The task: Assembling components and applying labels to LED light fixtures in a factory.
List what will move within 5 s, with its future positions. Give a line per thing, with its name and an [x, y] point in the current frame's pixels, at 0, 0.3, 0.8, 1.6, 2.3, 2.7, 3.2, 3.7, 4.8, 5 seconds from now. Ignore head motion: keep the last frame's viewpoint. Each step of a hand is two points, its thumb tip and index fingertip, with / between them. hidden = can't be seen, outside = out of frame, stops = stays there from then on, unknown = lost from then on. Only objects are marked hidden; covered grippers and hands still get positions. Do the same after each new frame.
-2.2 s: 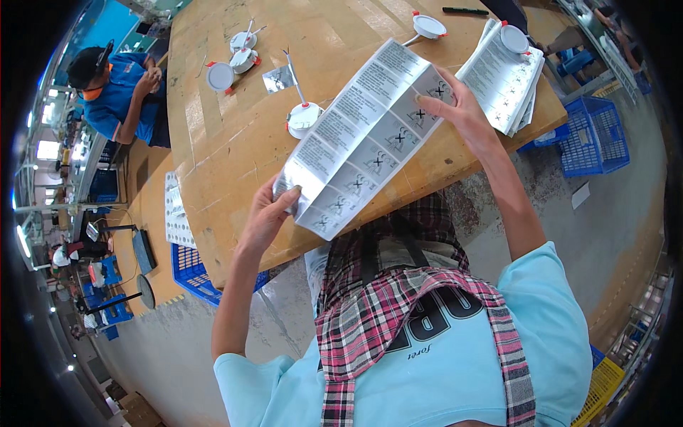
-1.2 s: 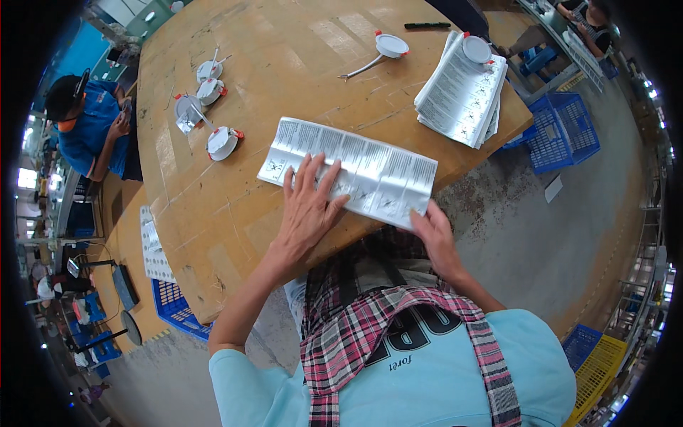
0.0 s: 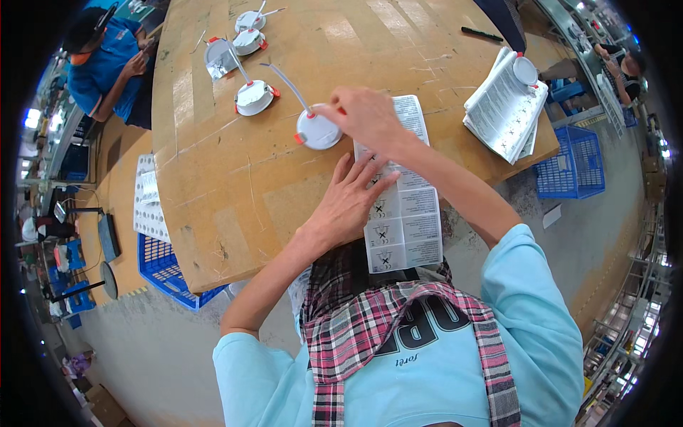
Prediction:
sheet of silver labels: [401, 184] [400, 186] [399, 187] [400, 188] [404, 189] [404, 188] [383, 180] [408, 171] [423, 169] [423, 169]
white round downlight with red clips: [318, 127] [290, 128] stops
silver warning label: hidden hidden hidden hidden [385, 121] [387, 124] [391, 115] [511, 67] [285, 96] [300, 83]
left hand: [364, 202]/[398, 172] [369, 212]/[397, 180] [347, 116]/[338, 103] [352, 114]/[353, 120] [363, 121]/[357, 122] [353, 122]/[349, 125] [362, 138]/[363, 115] [394, 145]/[394, 124] [277, 88]/[256, 82] [286, 107]/[253, 98]
right hand: [324, 114]/[331, 116] [338, 127]/[342, 128] [379, 115]/[375, 102] [378, 116]/[376, 103] [374, 130]/[368, 129] [378, 130]/[369, 131] [400, 121]/[393, 123] [536, 82]/[509, 62] [305, 88]/[301, 86] [315, 83]/[313, 87]

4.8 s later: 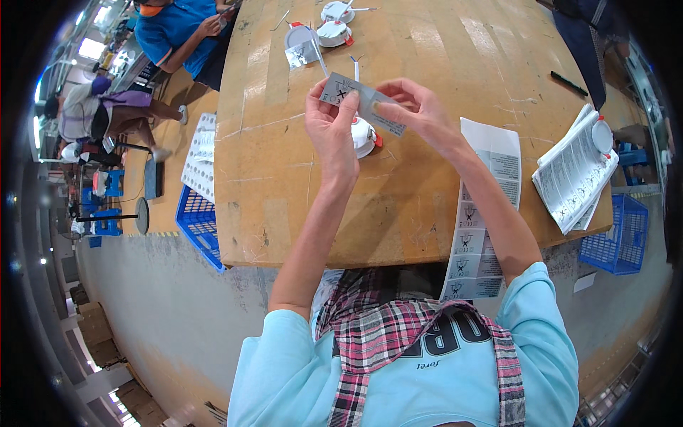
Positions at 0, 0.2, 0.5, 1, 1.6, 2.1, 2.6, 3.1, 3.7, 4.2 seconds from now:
white round downlight with red clips: [361, 138] [361, 138] [357, 155] [369, 182] stops
silver warning label: [363, 104] [380, 93] [375, 112] [377, 105] [370, 129] [373, 126] [372, 125] [372, 126] [381, 130] [385, 127]
left hand: [357, 94]/[336, 81] [362, 115]/[329, 96] [370, 162]/[331, 135] [365, 151]/[336, 123] [355, 157]/[327, 124] [353, 116]/[352, 118] [350, 115]/[352, 118] [350, 115]/[357, 115] [361, 117]/[368, 118] [367, 123]/[352, 108]
right hand: [385, 102]/[381, 97] [396, 97]/[393, 100] [393, 109]/[390, 110] [396, 102]/[393, 104] [389, 122]/[387, 124] [389, 120]/[388, 123] [388, 119]/[389, 121] [388, 120]/[389, 122] [381, 115]/[383, 116] [385, 113]/[390, 118]

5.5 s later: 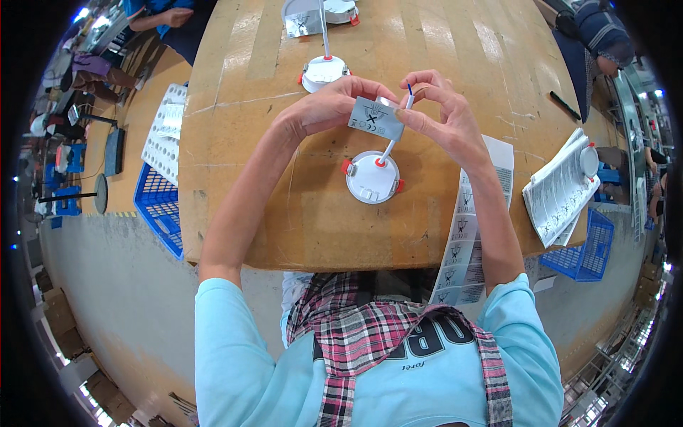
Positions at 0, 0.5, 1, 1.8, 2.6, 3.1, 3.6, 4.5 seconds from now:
white round downlight with red clips: [372, 177] [374, 173] [376, 169] [376, 170] [374, 167] [369, 162] [379, 147] [388, 145]
silver warning label: [377, 117] [381, 110] [386, 106] [388, 104] [390, 104] [396, 105] [387, 86] [405, 102]
left hand: [386, 114]/[396, 108] [371, 99]/[373, 99] [369, 91]/[375, 93] [371, 91]/[375, 93] [376, 91]/[378, 91] [378, 92]/[382, 95] [370, 83]/[373, 85] [396, 94]/[393, 91]
right hand: [400, 120]/[407, 112] [402, 107]/[404, 105] [407, 99]/[407, 100] [409, 100]/[407, 98] [412, 100]/[410, 98] [420, 107]/[417, 103] [437, 76]/[439, 55] [413, 100]/[418, 93]

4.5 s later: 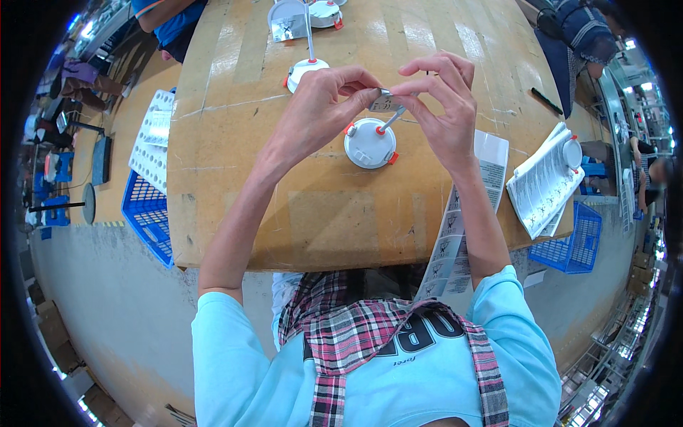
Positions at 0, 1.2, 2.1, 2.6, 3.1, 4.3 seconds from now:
white round downlight with red clips: [370, 143] [385, 138] [387, 143] [380, 146] [368, 150] [371, 151]
silver warning label: [385, 101] [383, 85] [397, 83] [384, 86] stops
left hand: [376, 94]/[374, 91] [366, 76]/[369, 80] [363, 73]/[368, 77] [367, 77]/[369, 80] [366, 76]/[367, 79] [362, 74]/[365, 76]
right hand: [394, 99]/[398, 92] [423, 96]/[406, 72] [421, 71]/[390, 64] [412, 76]/[401, 71] [400, 80]/[395, 80] [395, 83]/[394, 81]

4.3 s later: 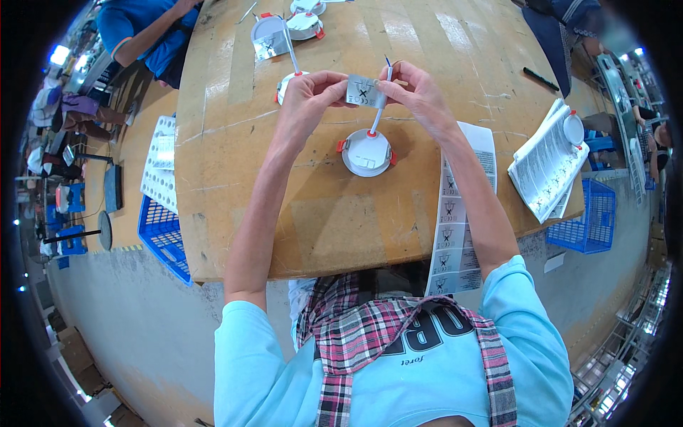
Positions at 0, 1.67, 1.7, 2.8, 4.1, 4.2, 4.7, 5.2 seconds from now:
white round downlight with red clips: [366, 153] [368, 149] [368, 149] [382, 150] [376, 155] [374, 157] [352, 133] [289, 84]
silver warning label: [366, 92] [356, 90] [359, 91] [363, 96] [361, 96] [359, 95] [323, 82] [301, 79]
left hand: [346, 79]/[351, 81] [346, 87]/[349, 93] [347, 87]/[350, 93] [350, 85]/[353, 87] [349, 87]/[355, 90] [347, 88]/[352, 89] [363, 154]/[359, 123] [328, 38]/[309, 10]
right hand: [380, 83]/[380, 81] [371, 93]/[369, 88] [373, 90]/[370, 87] [375, 84]/[374, 89] [371, 94]/[382, 105] [369, 96]/[376, 105] [387, 68]/[389, 71] [421, 57]/[412, 58]

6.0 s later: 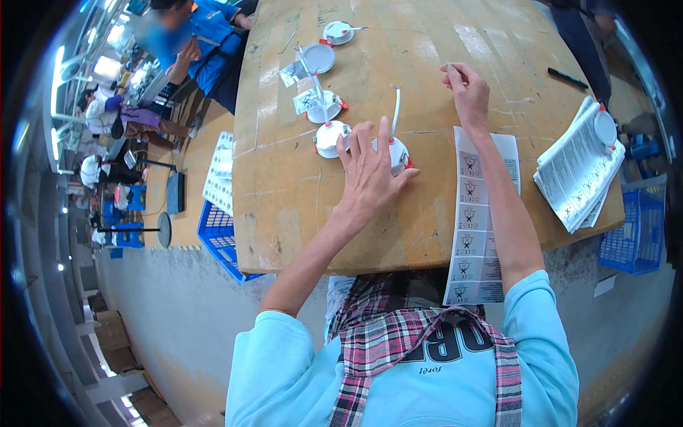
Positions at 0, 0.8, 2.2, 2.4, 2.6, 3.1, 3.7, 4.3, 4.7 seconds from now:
sheet of silver labels: [480, 217] [475, 212] [476, 218] [475, 217] [472, 216] [473, 215] [470, 213] [480, 202] [503, 211]
silver warning label: [487, 167] [472, 157] [478, 160] [479, 160] [480, 163] [482, 164] [480, 162] [534, 140] [474, 80]
left hand: [418, 171]/[395, 127] [451, 217]/[451, 175] [450, 143]/[455, 153] [451, 144]/[454, 155] [452, 144]/[455, 156] [450, 137]/[455, 151] [453, 140]/[458, 152] [443, 138]/[436, 140] [472, 145]/[461, 145]
right hand: [453, 68]/[446, 69] [472, 114]/[464, 121] [462, 156]/[469, 151] [463, 156]/[470, 152] [464, 158]/[471, 154] [463, 160]/[468, 149] [465, 157]/[471, 151] [558, 131]/[558, 124] [449, 38]/[442, 31]

